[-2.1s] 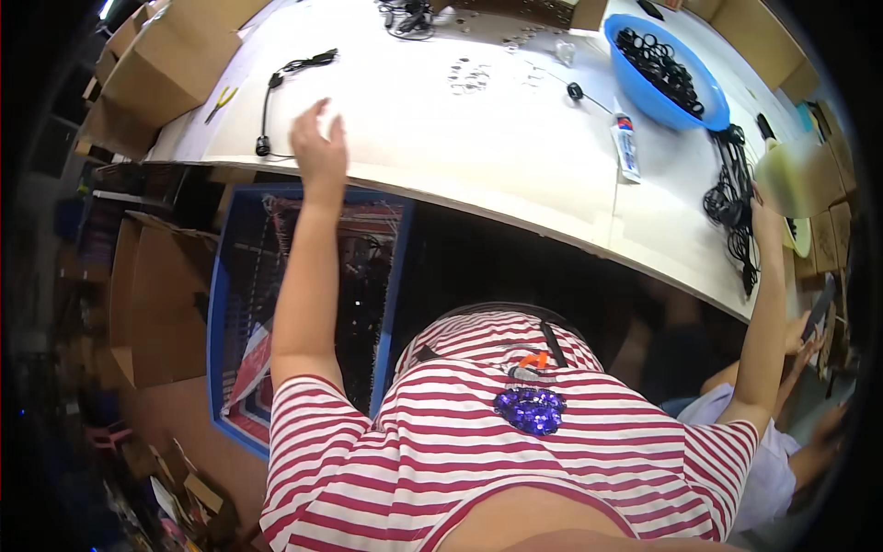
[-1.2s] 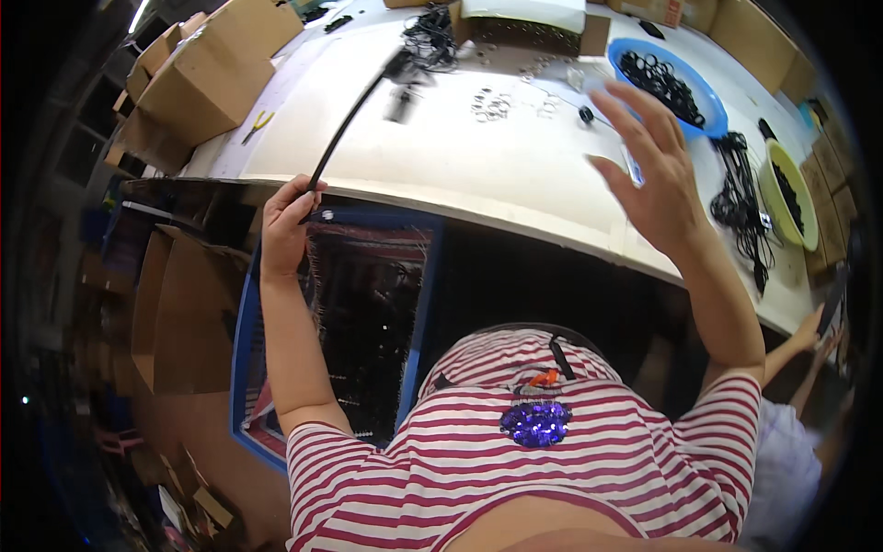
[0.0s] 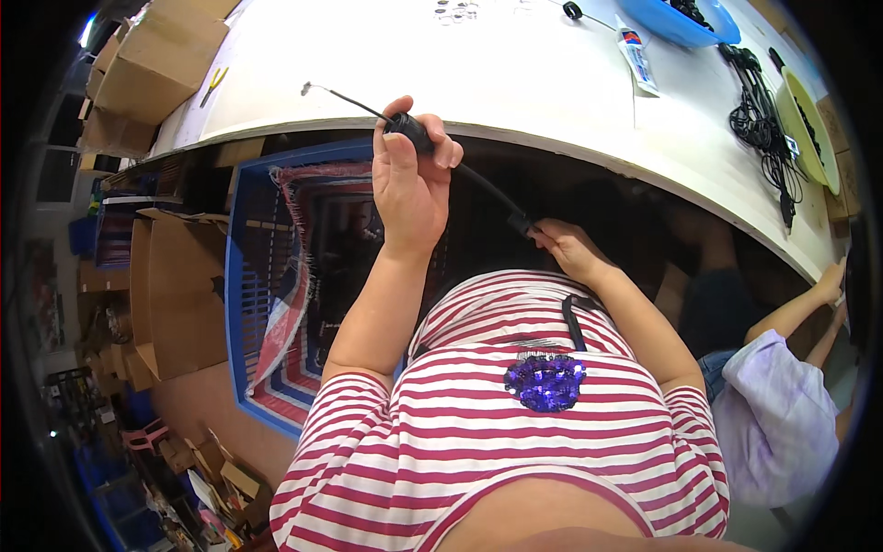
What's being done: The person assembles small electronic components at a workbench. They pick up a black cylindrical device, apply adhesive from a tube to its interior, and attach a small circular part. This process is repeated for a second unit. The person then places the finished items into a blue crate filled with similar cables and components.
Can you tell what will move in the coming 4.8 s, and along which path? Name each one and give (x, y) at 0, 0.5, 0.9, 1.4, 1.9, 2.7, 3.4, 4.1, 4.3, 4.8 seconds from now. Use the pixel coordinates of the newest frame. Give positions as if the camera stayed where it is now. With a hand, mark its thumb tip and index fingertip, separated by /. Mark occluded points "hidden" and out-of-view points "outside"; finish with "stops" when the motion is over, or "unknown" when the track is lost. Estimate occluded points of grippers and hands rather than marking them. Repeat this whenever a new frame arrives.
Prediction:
black gooseneck lamp with cable: (408, 132) (486, 164) (535, 214) (550, 198) (565, 226) (573, 228) (563, 217) (554, 220) (552, 222) (545, 213)
left hand: (384, 142)/(411, 100) (485, 179)/(498, 138) (542, 224)/(549, 202) (487, 184)/(472, 159) (498, 181)/(500, 172) (511, 206)/(511, 200) (523, 200)/(527, 197) (509, 186)/(511, 193) (508, 192)/(512, 198) (547, 238)/(535, 178)
right hand: (537, 240)/(533, 231) (558, 223)/(548, 195) (526, 202)/(523, 192) (522, 186)/(524, 187) (531, 197)/(532, 211) (537, 199)/(539, 208) (544, 201)/(535, 195) (541, 205)/(536, 194) (537, 203)/(532, 192) (544, 180)/(538, 171)

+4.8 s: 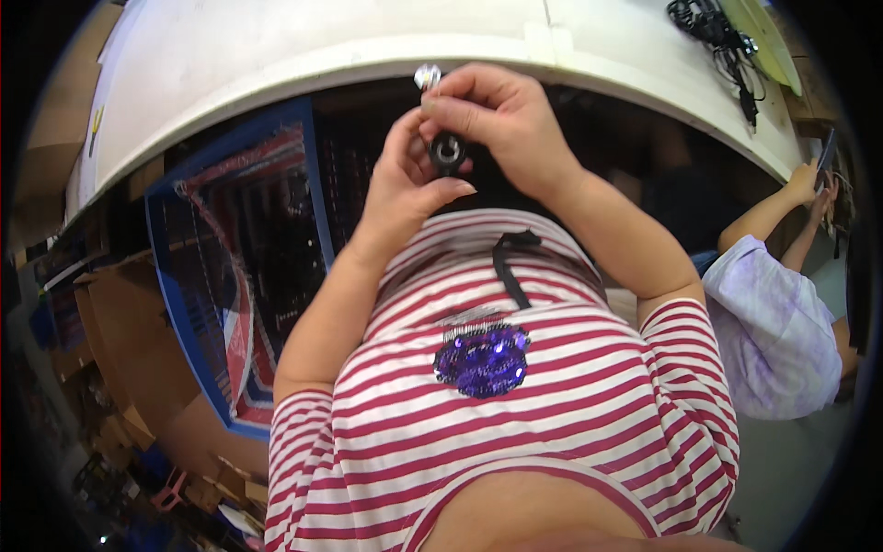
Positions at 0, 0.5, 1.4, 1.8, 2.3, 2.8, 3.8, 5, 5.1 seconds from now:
black gooseneck lamp with cable: (447, 152) (378, 132) (423, 113) (428, 143) (447, 161) (421, 131) (430, 143) (430, 145) (436, 148)
white adhesive tube: hidden outside (481, 38) (507, 90) (517, 113) (497, 155) (507, 174) (608, 173) (596, 185)
left hand: (462, 177)/(432, 110) (406, 128)/(414, 126) (472, 117)/(464, 102) (478, 155)/(472, 145) (492, 167)/(478, 163) (469, 127)/(463, 108) (484, 159)/(476, 140) (477, 150)/(459, 150) (486, 162)/(464, 156)
right hand: (439, 110)/(430, 102) (477, 132)/(455, 122) (491, 63)/(501, 62) (474, 124)/(470, 115) (505, 89)/(506, 94) (483, 116)/(486, 126) (481, 142)/(507, 152) (556, 109)/(584, 168) (537, 120)/(547, 177)

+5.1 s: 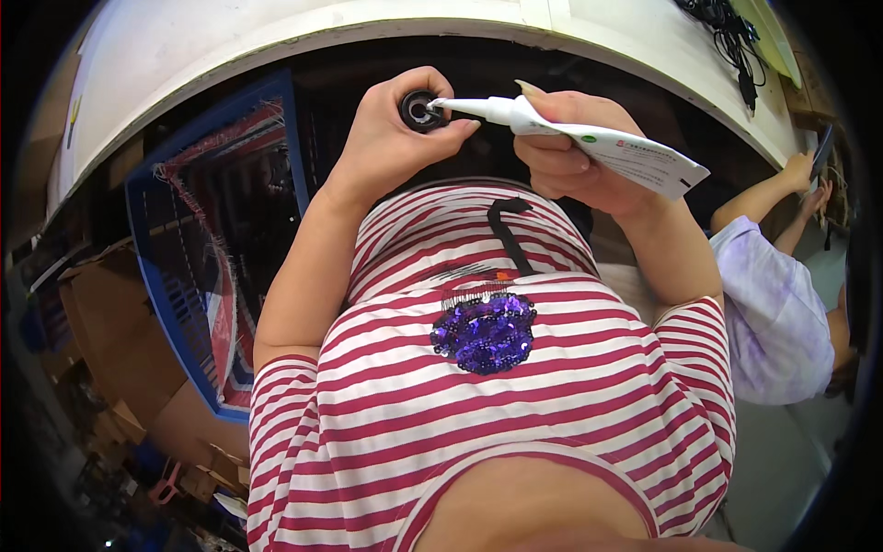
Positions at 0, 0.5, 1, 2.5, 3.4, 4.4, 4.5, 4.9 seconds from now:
black gooseneck lamp with cable: (422, 110) (427, 116) (423, 114) (399, 57) (422, 117) (369, 85) (319, 82) (387, 146)
white adhesive tube: (604, 145) (562, 160) (540, 157) outside stops
left hand: (475, 126)/(452, 119) (465, 134)/(451, 119) (461, 131)/(446, 115) (433, 60)/(436, 12) (414, 108)/(457, 94) (394, 105)/(400, 58) (338, 102)/(364, 63) (406, 163)/(407, 133)
right hand: (533, 81)/(544, 140) (490, 100)/(490, 145) (476, 120)/(479, 149) (435, 161)/(434, 158) (439, 163)/(445, 170) (463, 159)/(462, 153) (447, 92)/(443, 96) outside

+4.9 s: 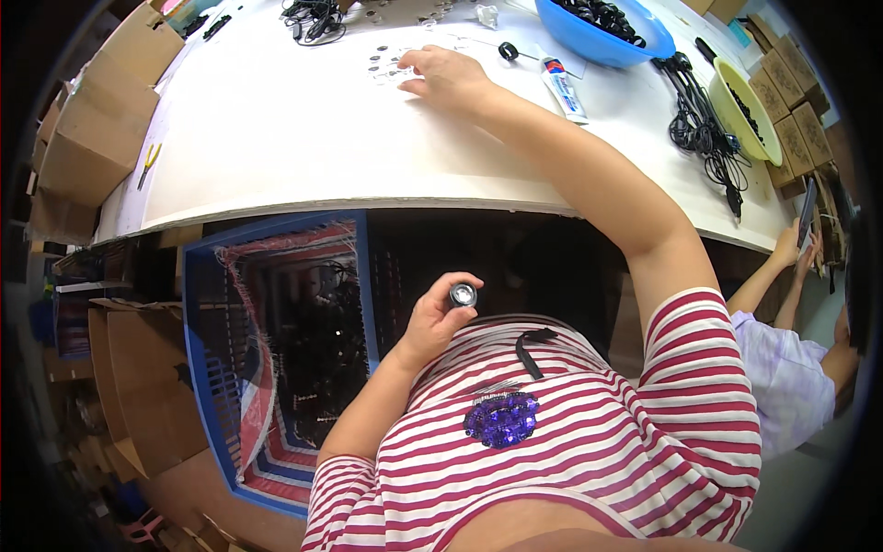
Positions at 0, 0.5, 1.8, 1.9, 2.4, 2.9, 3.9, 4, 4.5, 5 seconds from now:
black gooseneck lamp with cable: (462, 295) (471, 290) (481, 257) (472, 271) (442, 258) (471, 238) (506, 263) (509, 265) (513, 261) (516, 261)
small clear lens: (408, 76) (416, 103) (481, 253) (472, 268) (442, 256) (472, 232) hidden hidden hidden hidden
black ring cap: (508, 51) (508, 51) (508, 51) (508, 51) (486, 112) (493, 214) (522, 260) (524, 263) (528, 257) (531, 256)
left hand: (479, 310)/(477, 285) (467, 305)/(477, 288) (494, 281)/(498, 259) (486, 293)/(492, 267) (454, 279)/(463, 258) (482, 262)/(485, 245) (518, 277)/(519, 266) (523, 280)/(522, 273) stops
right hand: (406, 82)/(407, 69) (414, 97)/(421, 90) (505, 65)/(504, 44) (503, 51)/(503, 36) (472, 106)/(469, 98) (501, 221)/(481, 193) (534, 272)/(513, 238) (538, 272)/(516, 241) (540, 269)/(522, 236) (540, 278)/(529, 236)

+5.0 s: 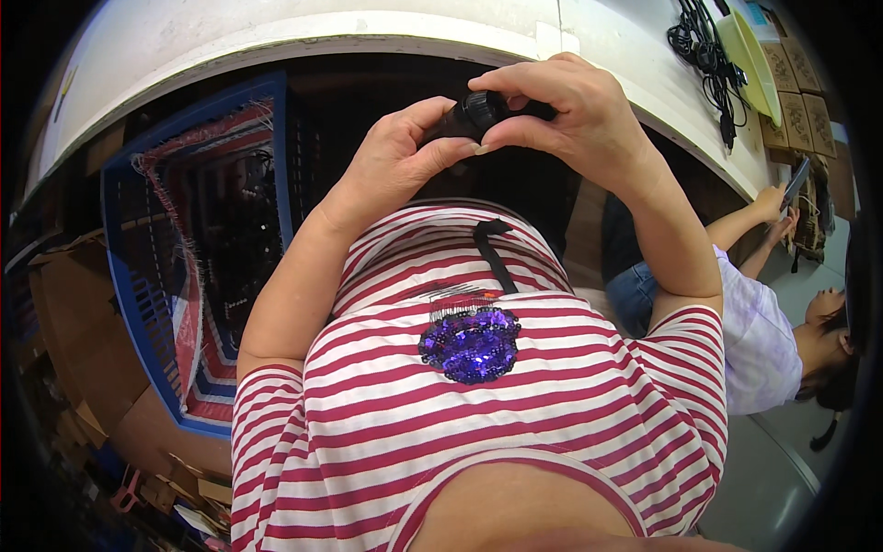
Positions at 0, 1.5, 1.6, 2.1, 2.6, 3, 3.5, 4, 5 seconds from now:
black gooseneck lamp with cable: (462, 119) (462, 123) (463, 122) (461, 112) (466, 106) (475, 95) (342, 7) hidden (704, 3)
black ring cap: (484, 109) (489, 113) (489, 113) (487, 102) (497, 96) (502, 80) outside hidden outside
left hand: (473, 148)/(473, 135) (478, 147)/(472, 128) (478, 143)/(471, 123) (484, 137)/(469, 112) (493, 130)/(472, 106) (497, 118)/(479, 97) (326, 12)/(391, 9) (314, 36)/(363, 15) (374, 142)/(376, 122)
right hand: (494, 142)/(483, 86) (480, 146)/(519, 115) (478, 142)/(519, 115) (484, 123)/(512, 111) (494, 119)/(508, 92) (498, 97)/(516, 83) (446, 176)/(431, 164) (753, 87)/(707, 41) (718, 33)/(714, 29)

